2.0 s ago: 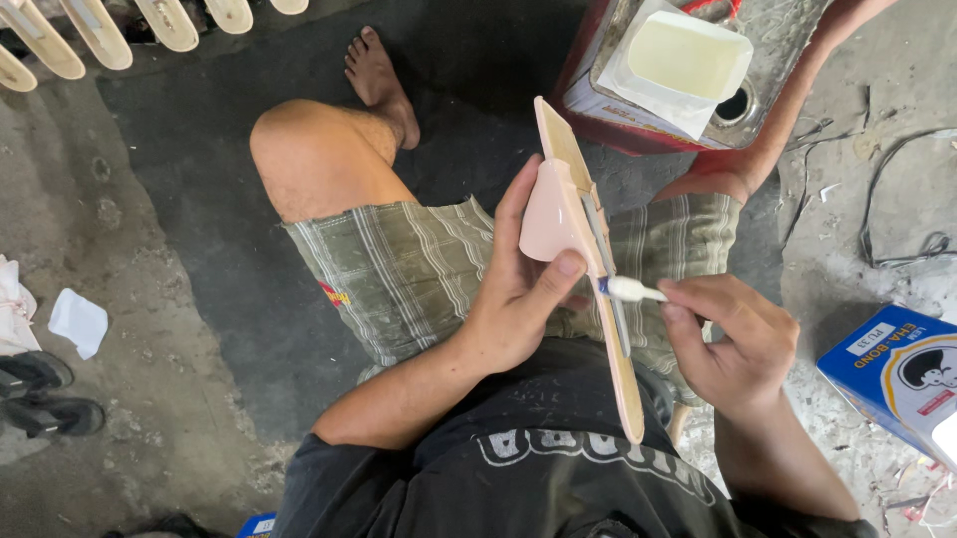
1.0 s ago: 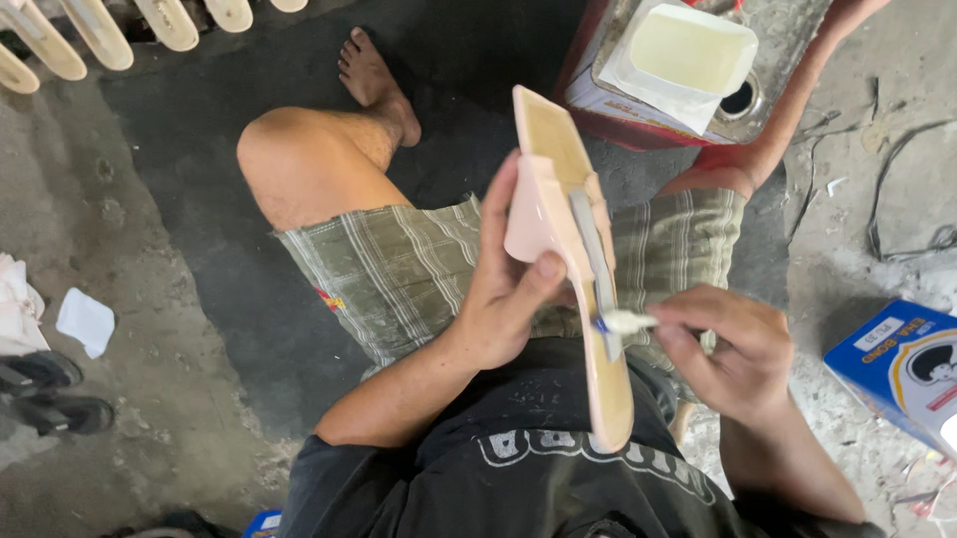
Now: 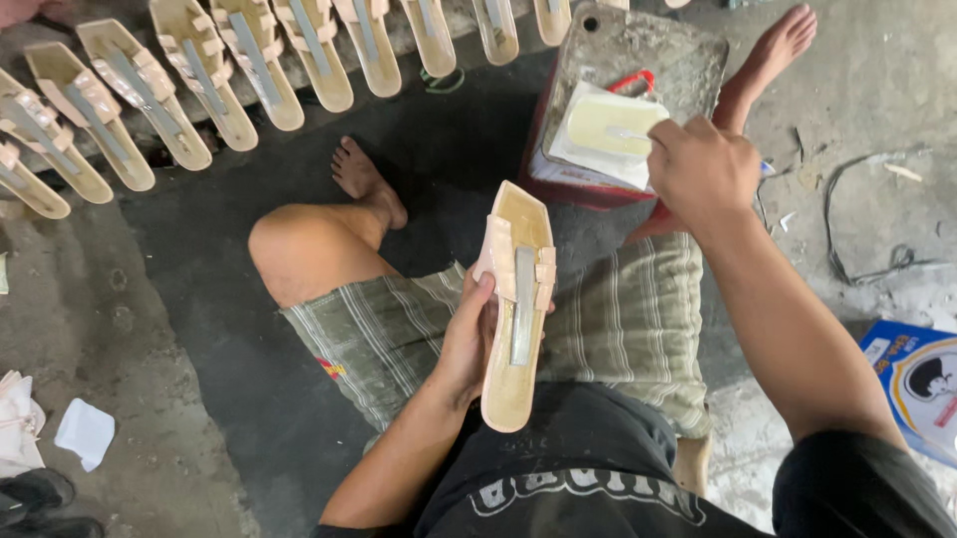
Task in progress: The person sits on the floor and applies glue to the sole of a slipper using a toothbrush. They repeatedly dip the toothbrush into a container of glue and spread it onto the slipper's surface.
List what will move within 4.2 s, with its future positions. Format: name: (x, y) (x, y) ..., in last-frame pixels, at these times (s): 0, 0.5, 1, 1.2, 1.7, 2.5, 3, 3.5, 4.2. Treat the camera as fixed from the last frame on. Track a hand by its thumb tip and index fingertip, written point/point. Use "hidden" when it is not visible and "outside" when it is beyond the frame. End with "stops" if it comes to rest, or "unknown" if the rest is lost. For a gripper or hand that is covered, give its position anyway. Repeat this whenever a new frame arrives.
white and blue toothbrush: (658, 139) (621, 282) (603, 303) (610, 305) (600, 354) (766, 287) (652, 147) (686, 194) (592, 324)
pink slipper with metal shank: (516, 302) (525, 229) (538, 228) (538, 225) (518, 219) (604, 242) (511, 265) (506, 277) (535, 280)
left hand: (484, 274)/(511, 251) (491, 225)/(506, 195) (505, 232)/(493, 187) (505, 234)/(493, 188) (481, 228)/(483, 191) (573, 291)/(560, 218) (548, 321)/(495, 238) (531, 292)/(492, 256) (541, 290)/(528, 286)
right hand: (662, 145)/(661, 142) (624, 286)/(620, 269) (604, 304)/(608, 294) (609, 306)/(615, 300) (596, 353)/(603, 340) (687, 270)/(703, 272) (662, 157)/(659, 142) (694, 203)/(692, 192) (595, 329)/(592, 316)

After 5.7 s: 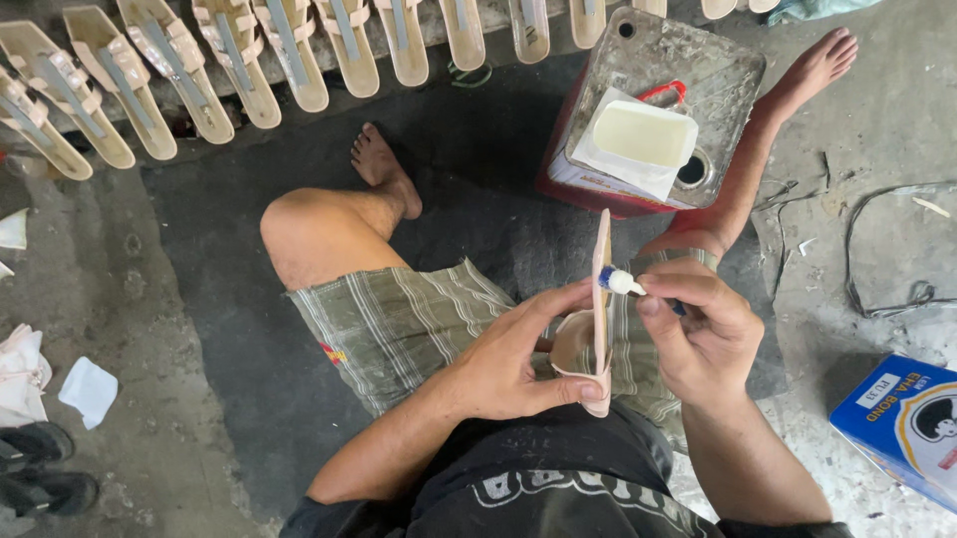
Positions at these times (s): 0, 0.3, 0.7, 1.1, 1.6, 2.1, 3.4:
white and blue toothbrush: (643, 291) (645, 305) (643, 329) (640, 324) (628, 345) (617, 361) (606, 352)
pink slipper with metal shank: (598, 314) (596, 316) (597, 304) (598, 303) (592, 291) (584, 281) (563, 298)
left hand: (596, 399)/(591, 277) (589, 401)/(587, 272) (570, 357)/(583, 267) (562, 328)/(590, 268) (553, 314)/(578, 254) (540, 297)/(567, 248) (601, 350)/(536, 228)
right hand: (644, 299)/(650, 288) (648, 310)/(653, 300) (650, 327)/(654, 322) (647, 322)/(653, 317) (633, 342)/(637, 336) (628, 354)/(630, 349) (670, 280)/(627, 250)

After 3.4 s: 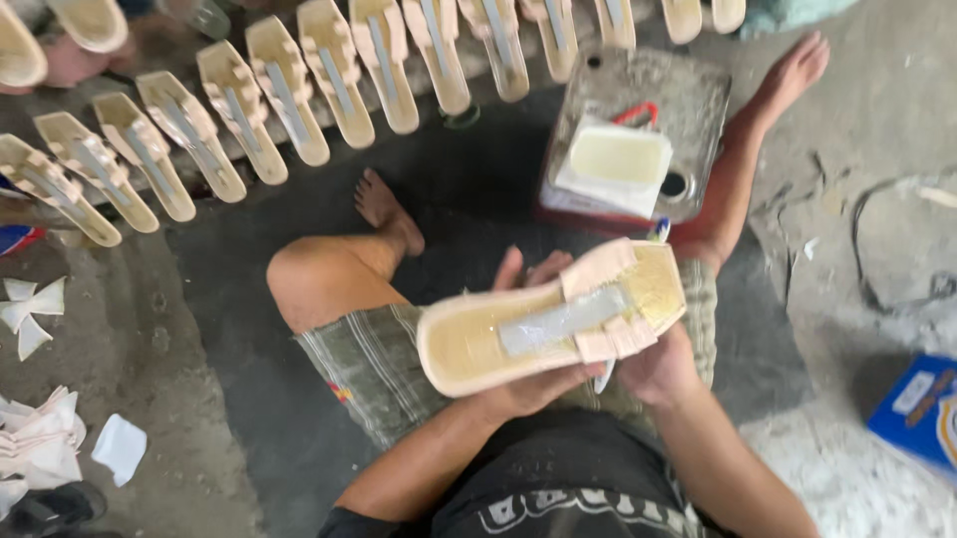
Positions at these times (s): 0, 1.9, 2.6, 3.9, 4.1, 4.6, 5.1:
white and blue toothbrush: (607, 369) (677, 307) (691, 290) (661, 178) (687, 202) (601, 323) (605, 309)
pink slipper with metal shank: (553, 318) outside outside hidden hidden hidden hidden
pink slipper with metal shank: hidden hidden outside (516, 303) (500, 292) (543, 282) (545, 282)
left hand: (591, 366)/(517, 254) outside (573, 38)/(582, 67) (542, 351)/(477, 261) (536, 336)/(470, 260) (568, 347)/(533, 307) (571, 350)/(541, 313)
right hand: (661, 292)/(618, 267) (652, 295)/(646, 292) (658, 284)/(659, 288) (671, 186)/(662, 173) (697, 211)/(693, 201) (611, 330)/(605, 311) (610, 316)/(612, 307)

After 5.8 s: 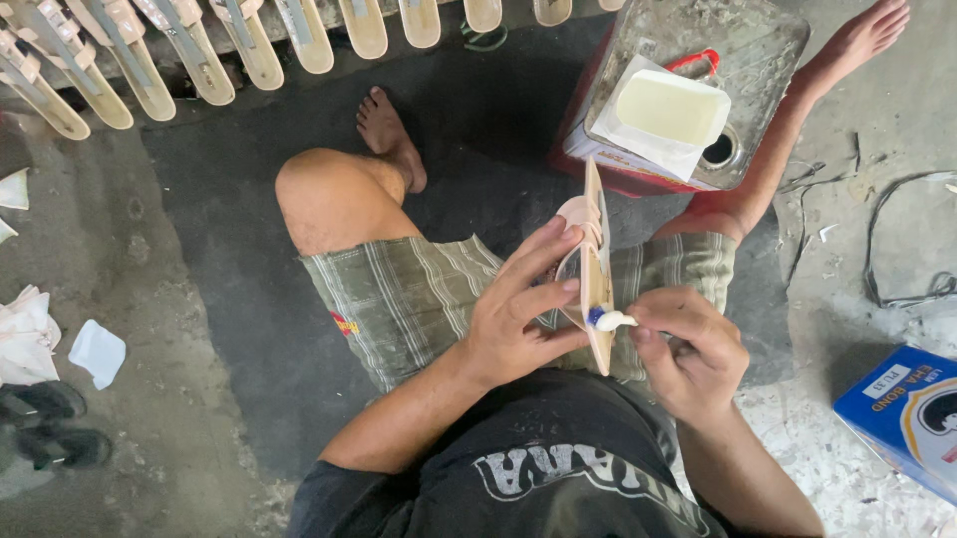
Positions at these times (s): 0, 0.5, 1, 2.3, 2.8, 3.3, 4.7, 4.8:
white and blue toothbrush: (634, 321) (633, 352) (642, 332) (764, 230) (718, 131) (659, 290) (649, 309) (651, 317)
pink slipper with metal shank: (592, 266) (600, 289) (600, 307) (574, 339) (573, 330) (583, 314) (597, 339) (594, 332)
left hand: (600, 339)/(577, 283) (601, 361)/(576, 268) (601, 388)/(587, 269) (525, 297)/(576, 246) (543, 304)/(541, 243) (560, 297)/(544, 214) (579, 323)/(568, 232) (574, 314)/(559, 224)
right hand: (640, 320)/(644, 314) (642, 344)/(645, 336) (650, 331)/(656, 323) (750, 247)/(743, 230) (721, 137)/(719, 129) (663, 292)/(660, 277) (658, 308)/(662, 301) (656, 315)/(659, 310)

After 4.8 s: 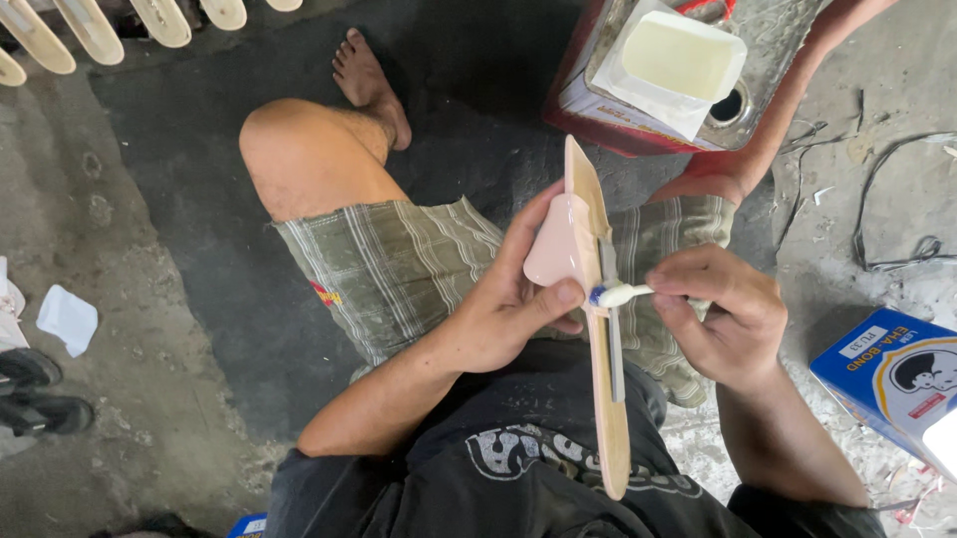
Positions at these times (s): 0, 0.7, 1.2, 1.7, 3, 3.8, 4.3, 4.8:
white and blue toothbrush: (652, 288) (658, 294) (661, 290) (653, 323) (743, 139) (707, 213) (627, 280) (621, 314)
pink slipper with metal shank: (594, 305) (576, 266) (580, 269) (580, 282) (544, 199) (548, 249) (567, 258) (562, 234)
left hand: (575, 287)/(558, 188) (565, 263)/(523, 167) (565, 262)/(524, 169) (563, 282)/(537, 178) (576, 271)/(524, 163) (570, 259)/(540, 243) (569, 270)/(550, 264) (565, 237)/(550, 230)
right hand: (657, 286)/(662, 281) (670, 293)/(674, 286) (666, 292)/(672, 284) (663, 317)/(664, 305) (746, 153)/(752, 138) (713, 224)/(711, 202) (629, 284)/(630, 269) (626, 319)/(630, 304)

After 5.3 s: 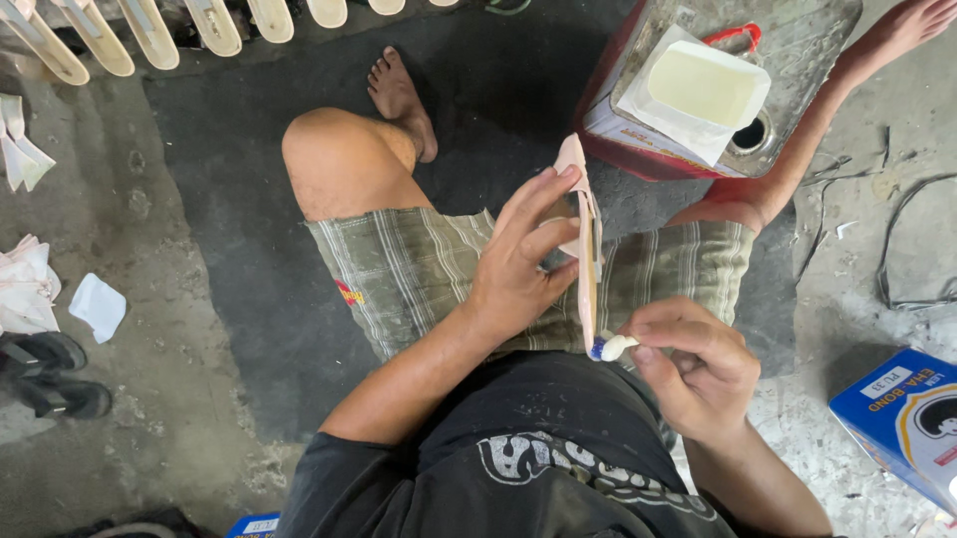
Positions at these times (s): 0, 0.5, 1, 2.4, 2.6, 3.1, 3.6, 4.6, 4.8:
white and blue toothbrush: (634, 342) (675, 292) (681, 297) (656, 327) (647, 351) (649, 346) (612, 356) (724, 216) (625, 322)
pink slipper with metal shank: (585, 247) (624, 285) (631, 296) (623, 256) (612, 247) (614, 253) (575, 225) (590, 214) (578, 260)
left hand: (585, 257)/(572, 223) (618, 361)/(618, 250) (621, 394)/(628, 243) (582, 278)/(614, 216) (569, 263)/(602, 210) (573, 265)/(605, 218) (528, 215)/(589, 212) (565, 253)/(575, 189) (623, 322)/(547, 176)
right hand: (639, 344)/(640, 332) (674, 299)/(682, 285) (683, 301)/(689, 292) (656, 328)/(665, 321) (651, 344)/(656, 337) (666, 336)/(668, 327) (634, 343)/(632, 335) (689, 238)/(678, 232) (692, 259)/(655, 226)

